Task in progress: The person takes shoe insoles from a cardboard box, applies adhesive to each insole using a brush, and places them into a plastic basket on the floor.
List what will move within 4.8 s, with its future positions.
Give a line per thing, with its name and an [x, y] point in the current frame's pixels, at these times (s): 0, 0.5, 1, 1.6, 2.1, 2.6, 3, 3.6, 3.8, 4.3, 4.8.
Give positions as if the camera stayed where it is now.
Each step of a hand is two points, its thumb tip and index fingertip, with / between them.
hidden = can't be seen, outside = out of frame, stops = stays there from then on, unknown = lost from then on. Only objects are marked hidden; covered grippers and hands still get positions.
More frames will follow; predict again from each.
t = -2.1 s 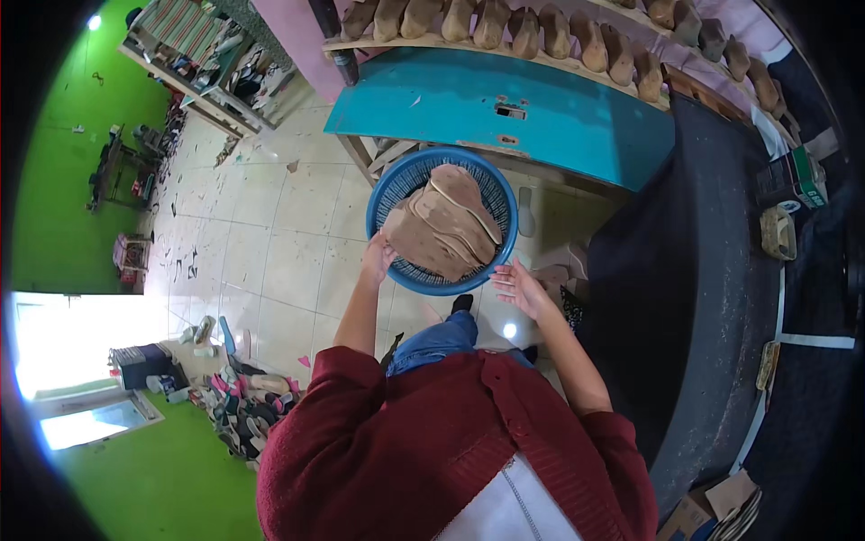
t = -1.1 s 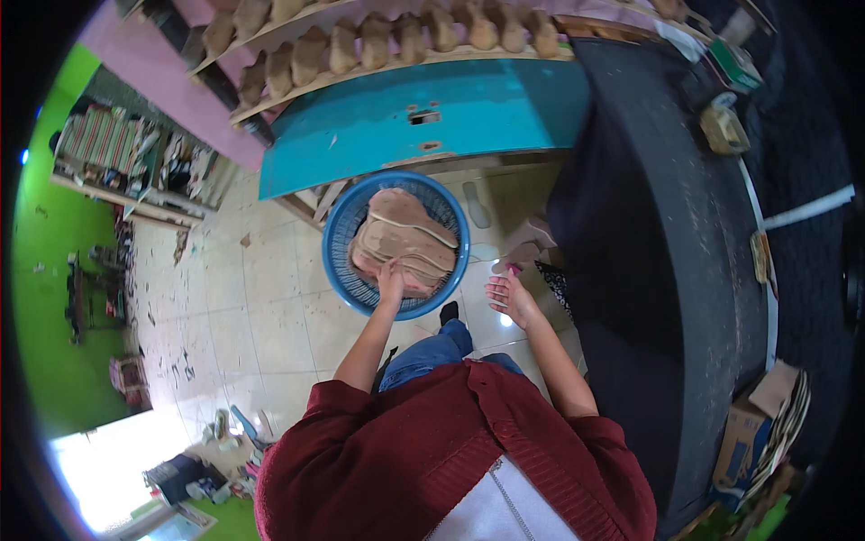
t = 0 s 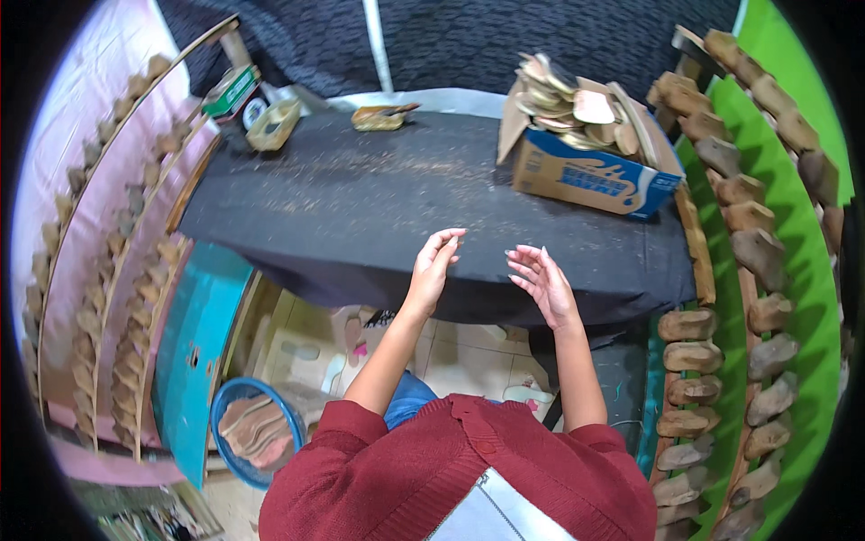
pale cream insole: [593, 107] [593, 107] [591, 105] [602, 111] [599, 106] [590, 111] [583, 114] [586, 116] [585, 115] [606, 118] [640, 140]
left hand: [455, 239]/[465, 232] [544, 153]/[516, 114] [512, 79]/[504, 69] [534, 83]/[526, 73] [519, 76]/[511, 67] unknown
right hand: [546, 249]/[519, 250] [625, 219]/[610, 211] [605, 133]/[610, 126] [625, 138]/[622, 130] [583, 157]/[616, 129] [564, 147]/[596, 126] [556, 140]/[594, 114] [576, 148]/[600, 141] [577, 139]/[589, 148] [626, 136]/[627, 146] [687, 183]/[681, 187]

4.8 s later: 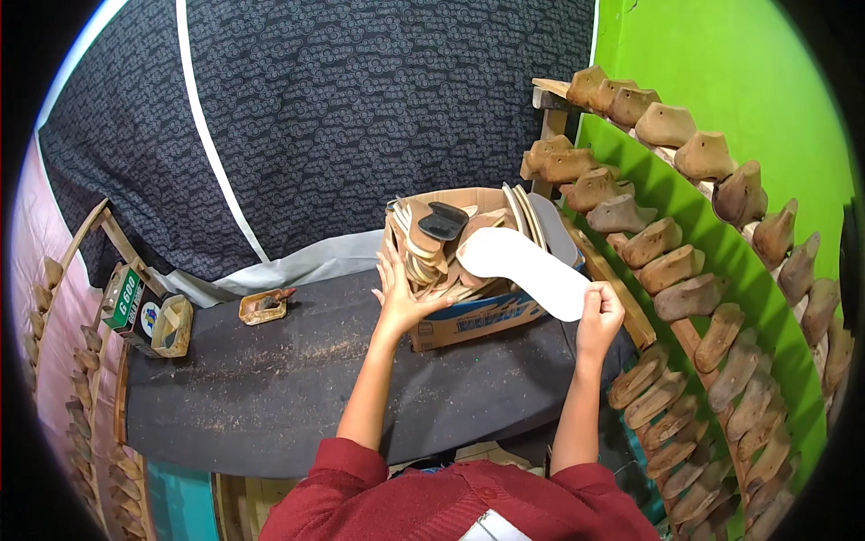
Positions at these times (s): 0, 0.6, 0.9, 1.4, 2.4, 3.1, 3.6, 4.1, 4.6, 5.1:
pale cream insole: [527, 269] [499, 338] [441, 427] [347, 434] [266, 379] [271, 369] [275, 369] stops
red-handled glue brush: [274, 299] [274, 299] [274, 299] [274, 299] [274, 299] [273, 300] [253, 299] [240, 297] [245, 299] [248, 302]
left hand: [455, 304]/[386, 246] [368, 358]/[385, 330] [324, 427]/[351, 409] [276, 453]/[281, 437] [213, 359]/[232, 358] [217, 351]/[238, 333] [220, 351]/[244, 338] stops
right hand: [590, 290]/[585, 298] [590, 384]/[577, 383] [536, 423]/[527, 428] [426, 411]/[420, 417] [321, 367]/[329, 365] [296, 284]/[302, 285] [274, 276]/[273, 277] [264, 305]/[263, 300] [269, 301]/[269, 297] [286, 302]/[287, 299]

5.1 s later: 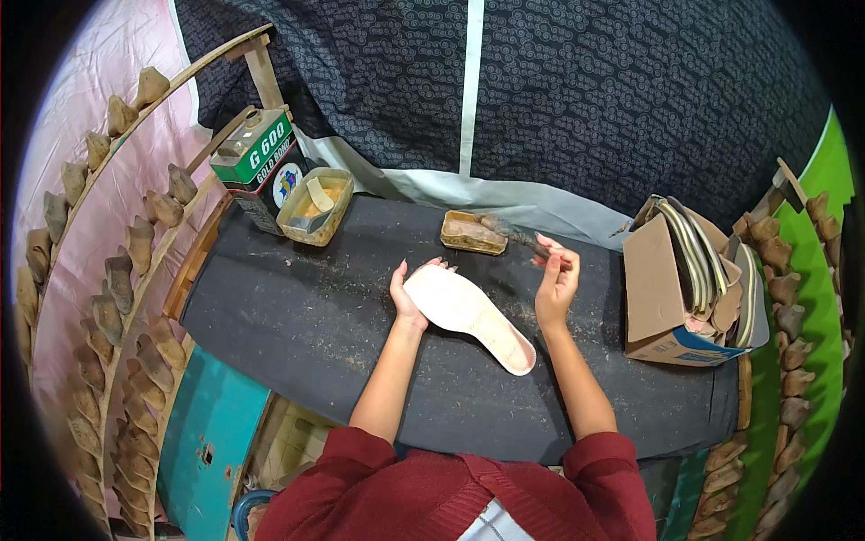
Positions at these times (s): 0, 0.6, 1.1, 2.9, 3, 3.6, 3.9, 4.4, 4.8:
pale cream insole: [470, 312] [458, 307] [447, 300] [467, 312] [466, 312] [468, 313] stops
red-handled glue brush: [516, 237] [476, 309] [468, 308] [523, 308] [511, 300] [543, 341] [535, 318] [519, 312] [563, 358]
right hand: [554, 255]/[551, 251] [500, 328]/[514, 321] [474, 319]/[493, 307] [541, 306]/[554, 303] [530, 298]/[543, 295] [556, 339]/[570, 337] [551, 307]/[564, 306] [535, 315]/[549, 312] [577, 361]/[591, 361]

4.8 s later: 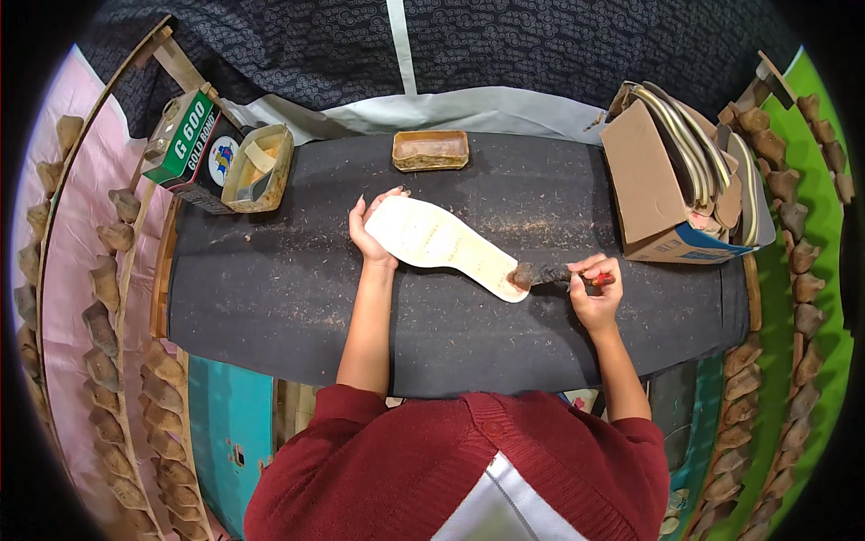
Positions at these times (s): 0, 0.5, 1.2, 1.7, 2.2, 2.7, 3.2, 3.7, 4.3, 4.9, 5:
pale cream insole: [446, 243] [446, 242] [449, 240] [446, 239] [450, 237] [438, 235] [430, 231] [429, 230] [428, 230] [389, 249] [359, 280]
red-handled glue brush: [556, 276] [541, 290] [532, 299] [551, 278] [553, 233] [487, 140] [462, 139] stops
left hand: [360, 200]/[398, 191] [358, 202]/[396, 188] [360, 203]/[397, 188] [360, 202]/[396, 188] [362, 202]/[398, 189] [351, 200]/[387, 187] [343, 200]/[378, 187] unknown
right hand: [573, 274]/[589, 272] [543, 299]/[565, 298] [526, 306]/[542, 311] [568, 260]/[582, 260] [570, 212]/[583, 214] [527, 121]/[532, 128] [491, 115]/[498, 123] [490, 121]/[497, 130] [520, 179]/[511, 204] [496, 245]/[479, 242] [476, 258]/[457, 258]

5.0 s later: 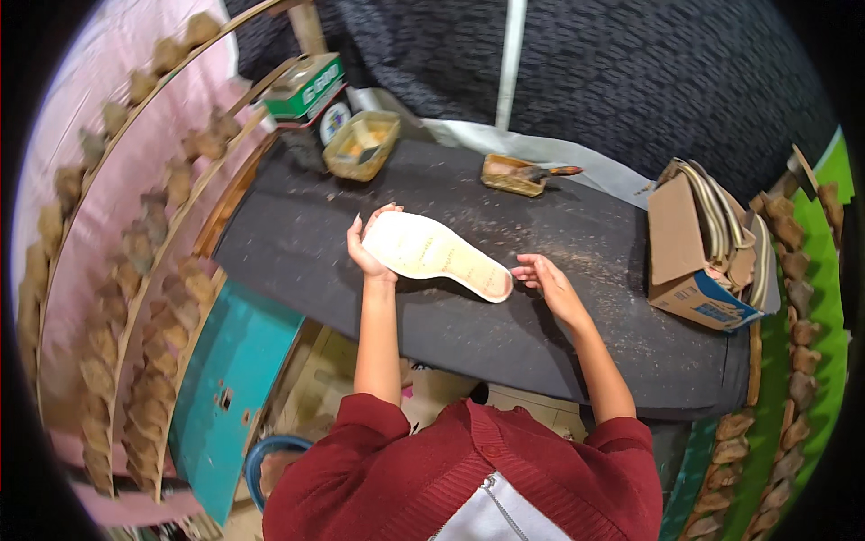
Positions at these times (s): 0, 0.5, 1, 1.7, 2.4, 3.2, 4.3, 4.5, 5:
pale cream insole: [437, 252] [270, 430] [319, 506] [326, 507] [326, 507] hidden hidden hidden hidden
brown insole with pale tip and grey back: hidden hidden hidden hidden hidden hidden [773, 274] [783, 280] [781, 323]
left hand: [355, 219]/[389, 208] [204, 446]/[211, 424] [278, 527]/[279, 507] outside [353, 442]/[357, 435] [642, 355]/[644, 342] [736, 310]/[736, 297] [733, 312]/[734, 301] [704, 319]/[706, 316]
right hand: [538, 260]/[520, 260] [333, 380]/[326, 392] [339, 473]/[342, 477] [352, 469]/[357, 464] [417, 438]/[414, 423] [689, 384]/[691, 371] [772, 298]/[772, 309] [786, 299]/[787, 308] [772, 392]/[774, 401]

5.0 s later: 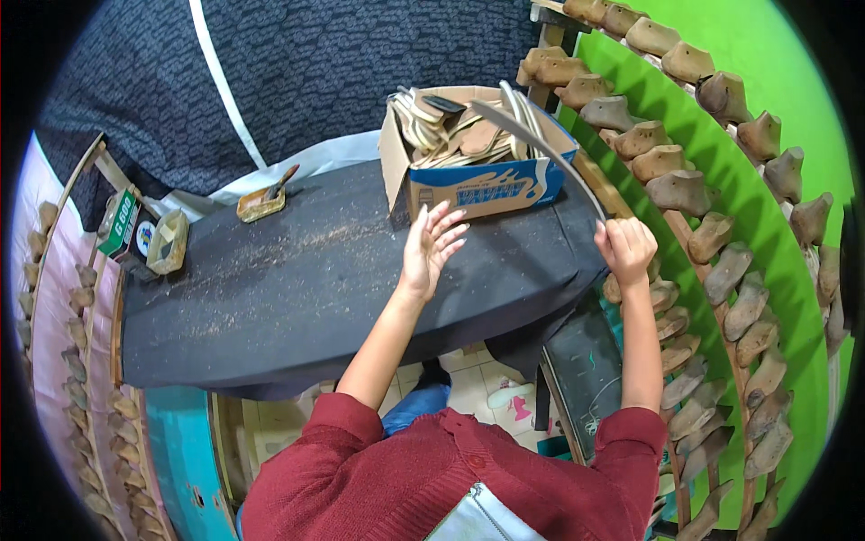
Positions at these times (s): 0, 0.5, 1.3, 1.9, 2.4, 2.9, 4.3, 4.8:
red-handled glue brush: [277, 187] [277, 187] [277, 187] [278, 188] [251, 182] [246, 190] [227, 262] [220, 247]
brown insole with pale tip and grey back: [543, 147] [371, 249] [241, 277] [259, 266] [272, 269] [263, 268] [255, 273] [259, 275]
left hand: [423, 210]/[450, 205] [303, 251]/[320, 233] [206, 286]/[210, 264] [219, 254]/[236, 236] [228, 257]/[242, 252] [222, 253]/[234, 254] stops
right hand: [600, 219]/[610, 225] [459, 261]/[463, 255] [328, 201]/[327, 200] [309, 164]/[311, 171] [273, 166]/[274, 164] [267, 189]/[266, 183] [245, 249]/[251, 253] [243, 233]/[249, 236]

